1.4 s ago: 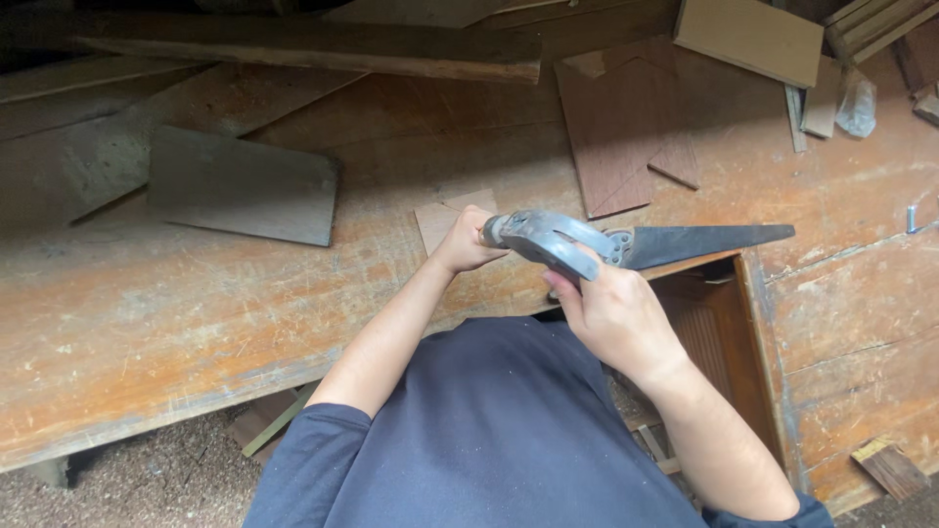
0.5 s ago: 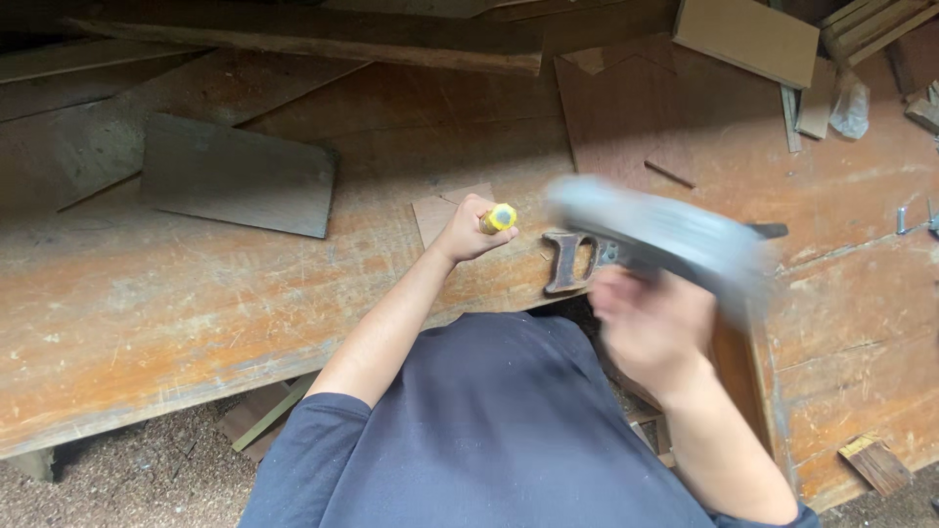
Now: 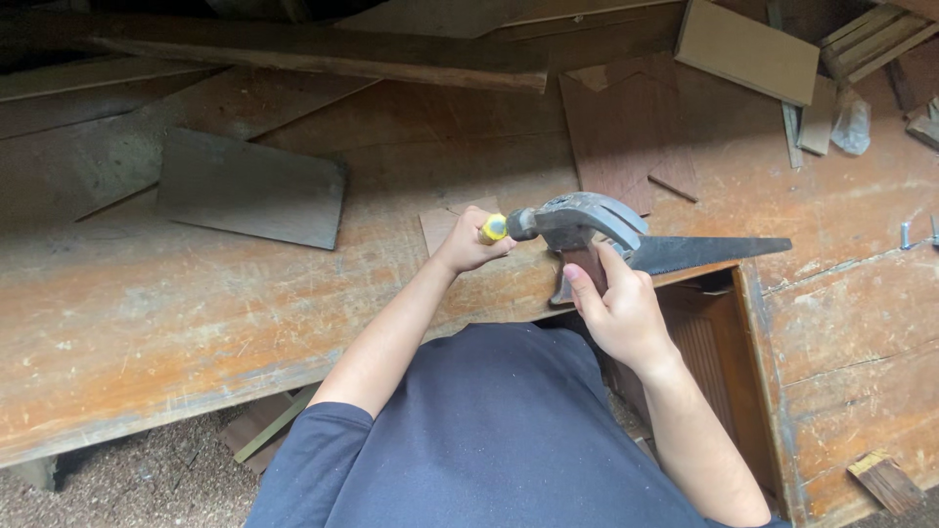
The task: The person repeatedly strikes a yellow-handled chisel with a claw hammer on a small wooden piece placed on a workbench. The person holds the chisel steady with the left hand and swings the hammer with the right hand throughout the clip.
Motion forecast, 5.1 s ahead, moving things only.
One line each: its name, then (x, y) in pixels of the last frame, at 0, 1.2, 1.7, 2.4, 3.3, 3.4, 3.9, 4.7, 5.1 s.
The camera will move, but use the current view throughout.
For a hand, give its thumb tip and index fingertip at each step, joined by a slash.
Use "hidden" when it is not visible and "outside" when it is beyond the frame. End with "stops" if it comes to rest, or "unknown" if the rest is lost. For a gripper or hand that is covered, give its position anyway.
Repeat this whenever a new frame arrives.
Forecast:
claw hammer: (578, 232) (657, 225) (567, 230) (536, 258) (536, 260) (536, 260) (537, 261) (536, 262) (709, 238)
yellow-handled chisel: (486, 233) (493, 235) (493, 239) (485, 217) (410, 215) (421, 213) (459, 210) (487, 219) (499, 221)
left hand: (515, 242)/(507, 244) (521, 245)/(509, 246) (521, 247)/(514, 244) (510, 230)/(491, 235) (427, 205)/(412, 221) (442, 206)/(427, 221) (487, 212)/(469, 224) (521, 221)/(504, 231) (527, 228)/(505, 234)
right hand: (570, 269)/(579, 253) (632, 266)/(643, 246) (568, 267)/(583, 241) (530, 281)/(534, 275) (530, 281)/(542, 267) (530, 281)/(543, 269) (531, 283)/(543, 274) (531, 282)/(542, 270) (676, 283)/(670, 267)

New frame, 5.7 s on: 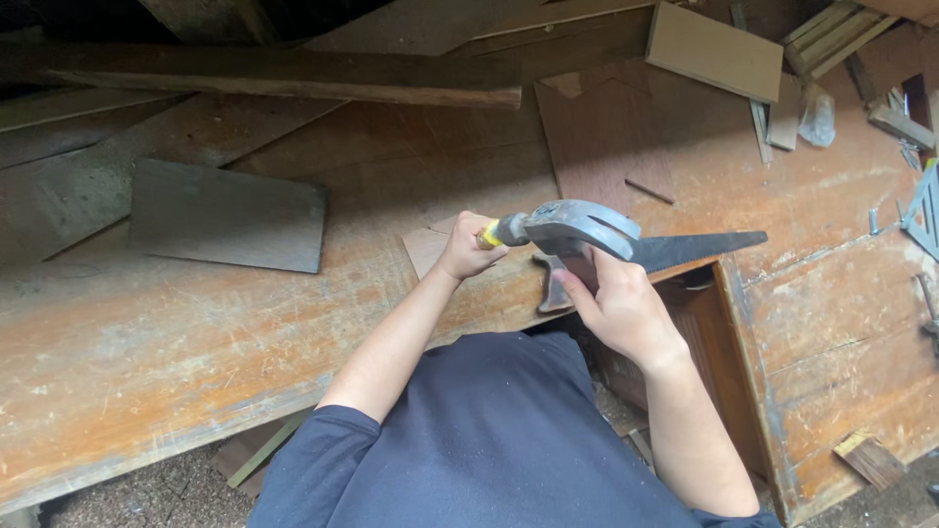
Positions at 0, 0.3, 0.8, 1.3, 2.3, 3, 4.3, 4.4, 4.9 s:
claw hammer: (572, 238) (596, 242) (552, 276) (538, 277) (565, 273) (575, 257) (592, 249) (626, 251) (558, 262)
yellow-handled chisel: (486, 236) (489, 239) (480, 246) (472, 253) (457, 241) (484, 256) (492, 258) (490, 255) (483, 248)
left hand: (510, 249)/(509, 241) (516, 244)/(503, 247) (517, 264)/(516, 254) (499, 266)/(487, 261) (487, 247)/(468, 256) (511, 268)/(504, 263) stops
right hand: (560, 275)/(577, 247) (587, 277)/(600, 252) (559, 304)/(566, 283) (536, 302)/(539, 290) (560, 293)/(574, 278) (575, 284)/(588, 268) (592, 273)/(608, 258) (617, 277)/(632, 260) (561, 280)/(566, 260)

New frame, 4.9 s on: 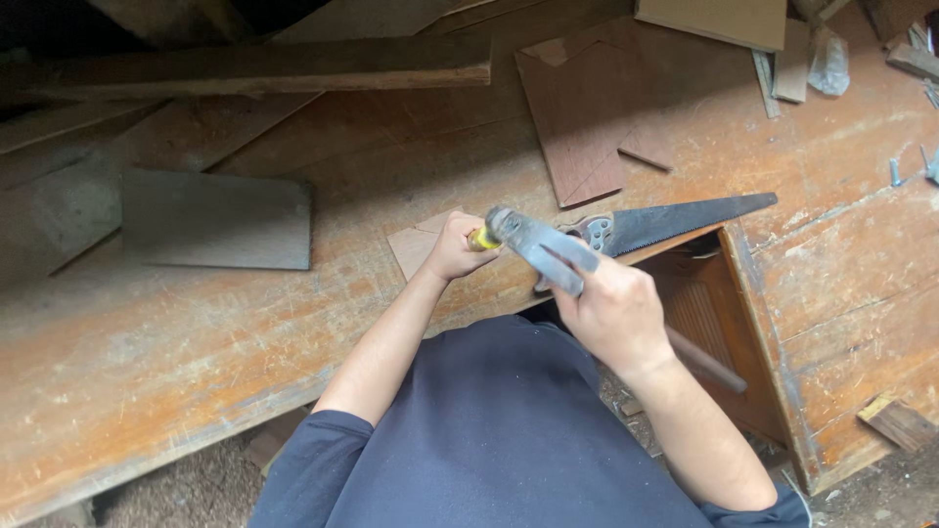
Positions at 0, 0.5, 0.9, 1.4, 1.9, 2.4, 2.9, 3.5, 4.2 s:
claw hammer: (546, 255) (530, 256) (526, 257) (527, 259) (529, 259) (532, 257) (603, 217) (535, 252) (659, 279)
yellow-handled chisel: (477, 239) (468, 241) (425, 194) (400, 202) (414, 223) (443, 235) (482, 248) (471, 240) (475, 242)
left hand: (504, 253)/(497, 246) (497, 241)/(474, 248) (449, 198)/(433, 206) (407, 188)/(395, 206) (435, 219)/(419, 235) (476, 235)/(462, 249) (506, 255)/(498, 249) (500, 253)/(501, 240) (503, 251)/(495, 246)
right hand: (550, 274)/(555, 253) (528, 274)/(537, 269) (521, 281)/(533, 279) (526, 280)/(536, 273) (528, 279)/(538, 273) (529, 278)/(539, 271) (588, 251)/(584, 238) (538, 279)/(539, 254) (596, 296)/(602, 265)

